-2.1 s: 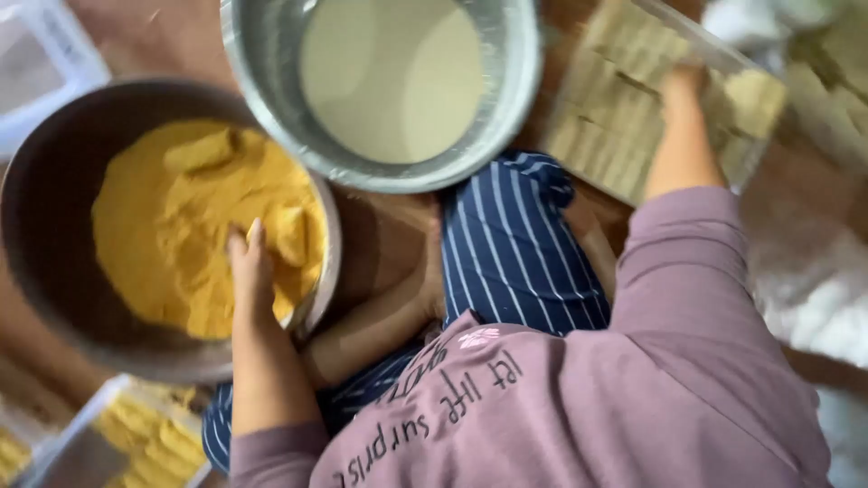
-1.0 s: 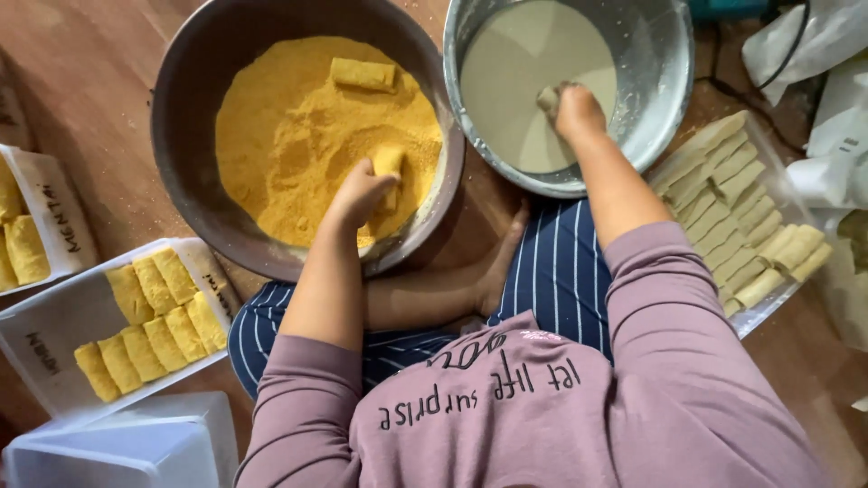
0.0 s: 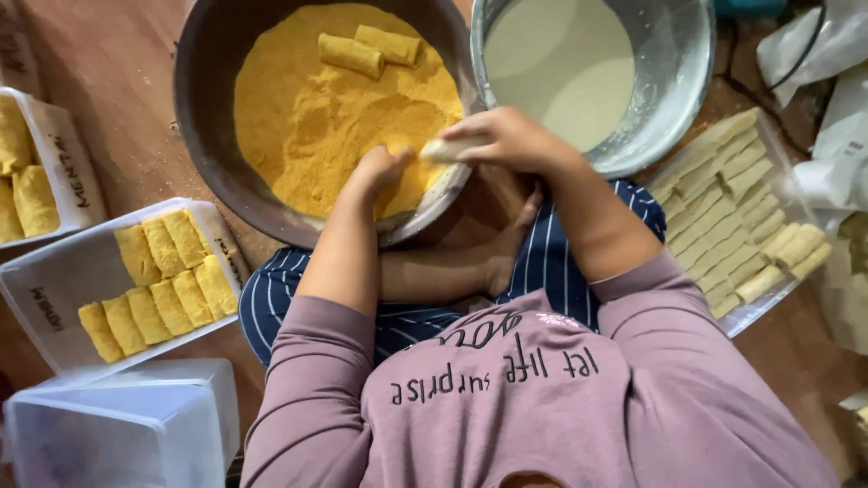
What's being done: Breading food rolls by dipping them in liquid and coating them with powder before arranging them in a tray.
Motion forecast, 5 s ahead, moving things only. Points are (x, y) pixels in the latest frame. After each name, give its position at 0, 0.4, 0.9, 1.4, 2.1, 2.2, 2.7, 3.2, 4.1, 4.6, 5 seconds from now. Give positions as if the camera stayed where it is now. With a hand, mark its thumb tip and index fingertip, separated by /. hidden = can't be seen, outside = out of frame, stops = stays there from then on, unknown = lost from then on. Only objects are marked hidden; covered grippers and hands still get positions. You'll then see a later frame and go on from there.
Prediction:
food roll: (452, 148) (414, 170) (399, 145) (397, 154) (297, 90) stops
food roll: hidden hidden (740, 189) (677, 63) (567, 73) (553, 72) (434, 139) (381, 147) (419, 147) (322, 79) (306, 67)
food roll: hidden hidden hidden hidden hidden hidden hidden hidden (746, 59) (551, 82) (564, 74)
left hand: (404, 152)/(392, 167) (418, 178)/(401, 168) (366, 114)/(374, 109) (385, 178)/(390, 148) (383, 144)/(375, 109) (396, 172)/(384, 127) (379, 148)/(376, 163) (418, 158)/(395, 145) (407, 166)/(408, 142) (336, 106)/(298, 79) (410, 170)/(394, 131)
right hand: (469, 155)/(449, 128) (645, 92)/(645, 80) (748, 176)/(758, 184) (675, 76)/(688, 60) (555, 57)/(541, 53) (546, 65)/(529, 65) (438, 150)/(426, 120) (732, 93)/(730, 95) (738, 64)/(760, 58) (550, 90)/(555, 86) (559, 62)/(543, 64)

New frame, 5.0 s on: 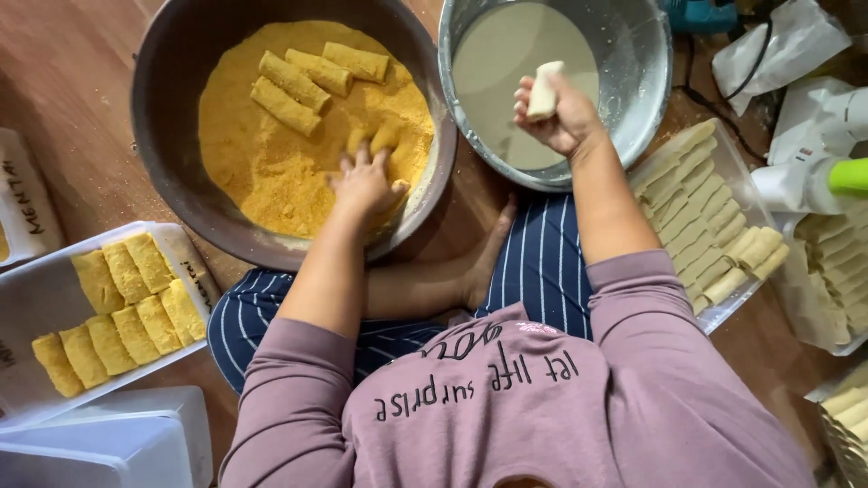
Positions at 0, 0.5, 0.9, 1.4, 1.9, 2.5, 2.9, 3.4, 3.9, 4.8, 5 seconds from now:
food roll: (545, 89) (422, 165) (353, 172) (386, 149) (405, 169) (300, 77) (316, 75) stops
food roll: hidden hidden hidden hidden (740, 83) (523, 96) (536, 90) (411, 162) (375, 154) (406, 175) (392, 126)
food roll: hidden hidden hidden hidden hidden hidden hidden hidden (702, 143) (731, 110) (588, 87)
left hand: (405, 184)/(388, 145) (393, 159)/(380, 169) (406, 179)/(385, 154) (368, 121)/(378, 115) (384, 184)/(393, 155) (328, 123)/(302, 93) (389, 190)/(359, 160) (386, 147)/(377, 165) (419, 146)/(394, 138) (434, 176)/(423, 167) (419, 139)/(405, 119)
right hand: (546, 79)/(530, 81) (441, 165)/(429, 143) (658, 93)/(663, 82) (724, 134)/(724, 138) (739, 86)/(752, 81) (521, 93)/(517, 82) (527, 84)/(518, 82) (431, 163)/(419, 150) (690, 156)/(708, 146) (734, 117)/(746, 116) (599, 92)/(604, 78)

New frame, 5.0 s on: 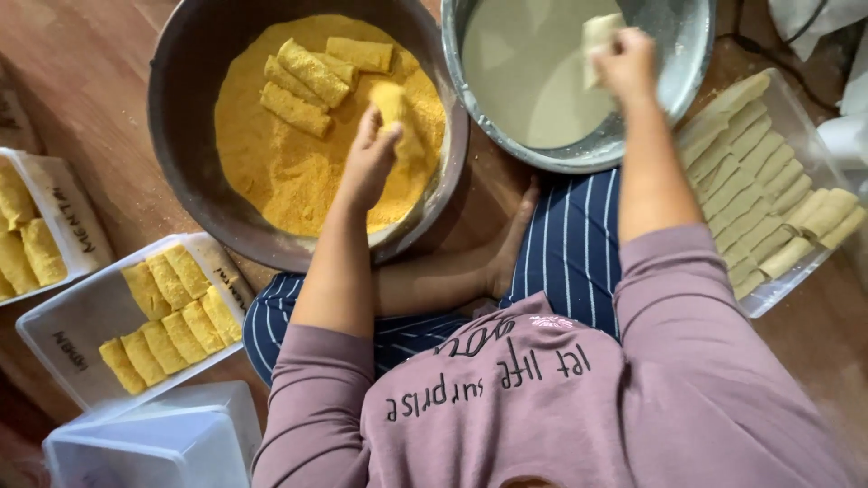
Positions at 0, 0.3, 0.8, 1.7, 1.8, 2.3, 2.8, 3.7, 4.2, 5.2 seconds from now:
food roll: (392, 113) (406, 75) stops
food roll: (601, 49) (547, 72) (543, 44) (400, 151) (400, 151) (383, 153) (352, 88) (365, 70) stops
food roll: hidden hidden hidden (757, 96) (756, 89) (774, 89) (597, 45) (555, 59) (444, 127) (407, 135)
left hand: (394, 132)/(383, 110) (390, 135)/(379, 106) (395, 185)/(354, 173) (394, 135)/(363, 132) (381, 127)/(362, 129) (394, 156)/(369, 147) (349, 114)/(335, 86) (382, 151)/(368, 129) (386, 164)/(373, 174) (399, 130)/(401, 118)
right hand: (606, 55)/(612, 39) (548, 85)/(554, 68) (525, 66)/(535, 11) (773, 102)/(771, 93) (769, 100)/(762, 94) (788, 81)/(789, 81) (597, 49)/(604, 33) (568, 21)/(541, 40) (444, 146)/(425, 113) (726, 105)/(711, 113)

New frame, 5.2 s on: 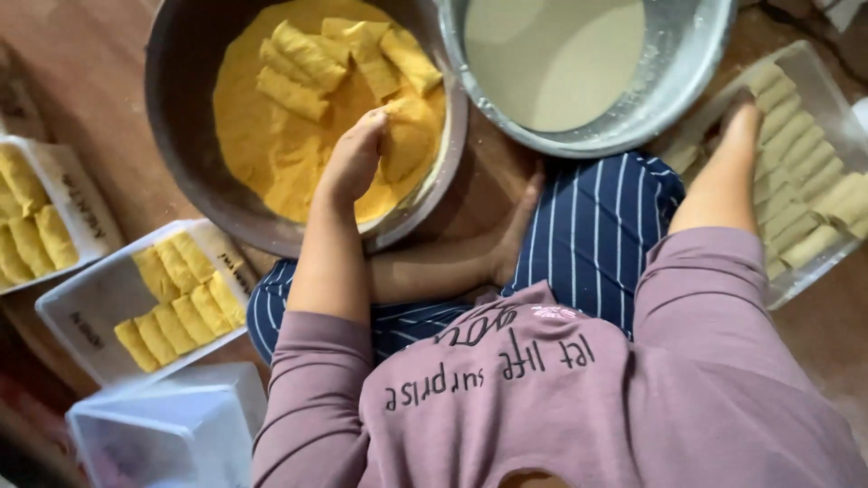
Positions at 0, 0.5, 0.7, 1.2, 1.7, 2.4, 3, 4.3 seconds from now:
food roll: (407, 129) (408, 149) (384, 142) (247, 120) (260, 130) stops
food roll: hidden (774, 93) (690, 9) (555, 41) (443, 86) (388, 177) (373, 154) (276, 75)
food roll: hidden hidden hidden hidden hidden hidden (794, 238) (541, 34)
left hand: (384, 129)/(389, 116) (387, 175)/(392, 140) (364, 159)/(366, 141) (290, 115)/(249, 97) (394, 180)/(369, 185) (416, 164)/(396, 157) (372, 170)/(350, 155) (343, 120)/(333, 91)
right hand: (748, 84)/(732, 93) (799, 91)/(796, 85) (674, 20)/(685, 5) (537, 41)/(532, 36) (467, 116)/(447, 70) (661, 126)/(669, 119) (820, 231)/(819, 227) (528, 16)/(522, 11)

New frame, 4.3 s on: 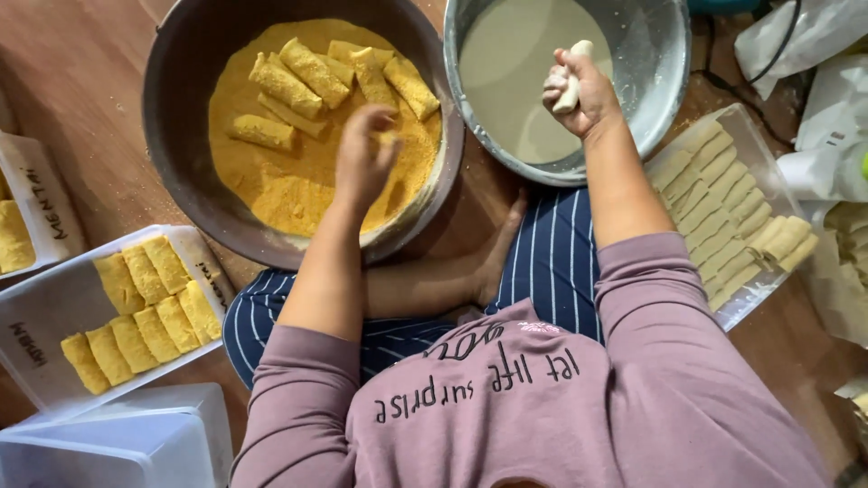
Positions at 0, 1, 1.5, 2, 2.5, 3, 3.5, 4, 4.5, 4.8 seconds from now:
food roll: (572, 76) (415, 179) (424, 163) (435, 173) (401, 153) (286, 108) (290, 114) stops
food roll: hidden hidden hidden hidden (659, 183) (592, 98) (559, 89) (580, 88) (412, 190) (379, 169)
left hand: (392, 139)/(388, 111) (424, 195)/(412, 186) (398, 136)/(408, 144) (427, 194)/(433, 159) (411, 164)/(405, 156) (328, 121)/(280, 107) (378, 113)/(366, 92) (413, 196)/(381, 201) (422, 193)/(421, 159) (421, 178)/(393, 168)
right hand: (566, 60)/(560, 54) (570, 105)/(570, 94) (666, 177)/(661, 179) (666, 178)/(657, 180) (682, 178)/(672, 172) (602, 102)/(613, 81) (574, 81)/(563, 78) (590, 60)/(574, 79) (474, 156)/(471, 154) (690, 127)/(690, 127)

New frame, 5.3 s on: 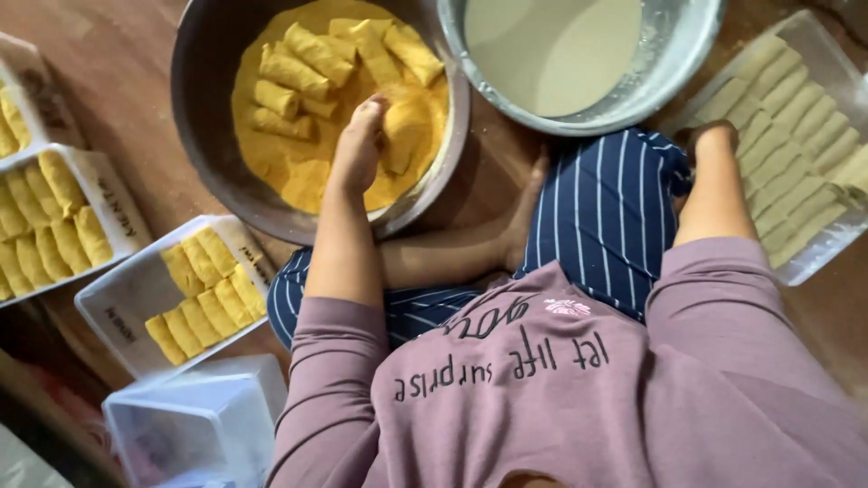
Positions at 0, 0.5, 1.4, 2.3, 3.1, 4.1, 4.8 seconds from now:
food roll: (403, 133) (414, 146) (286, 169) stops
food roll: hidden (710, 146) (555, 27) (429, 105) (400, 153) (407, 163) (240, 125)
food roll: hidden hidden hidden hidden hidden (759, 88) (531, 47)
left hand: (383, 116)/(386, 109) (415, 172)/(401, 155) (402, 123)/(395, 95) (377, 153)/(382, 165) (372, 130)/(363, 140) (409, 163)/(395, 158) (286, 111)/(240, 96)
right hand: (695, 125)/(695, 127) (729, 100)/(740, 93) (555, 10)/(550, 7) (426, 131)/(404, 102) (734, 163)/(737, 163) (761, 87)/(772, 81) (535, 40)/(537, 35)

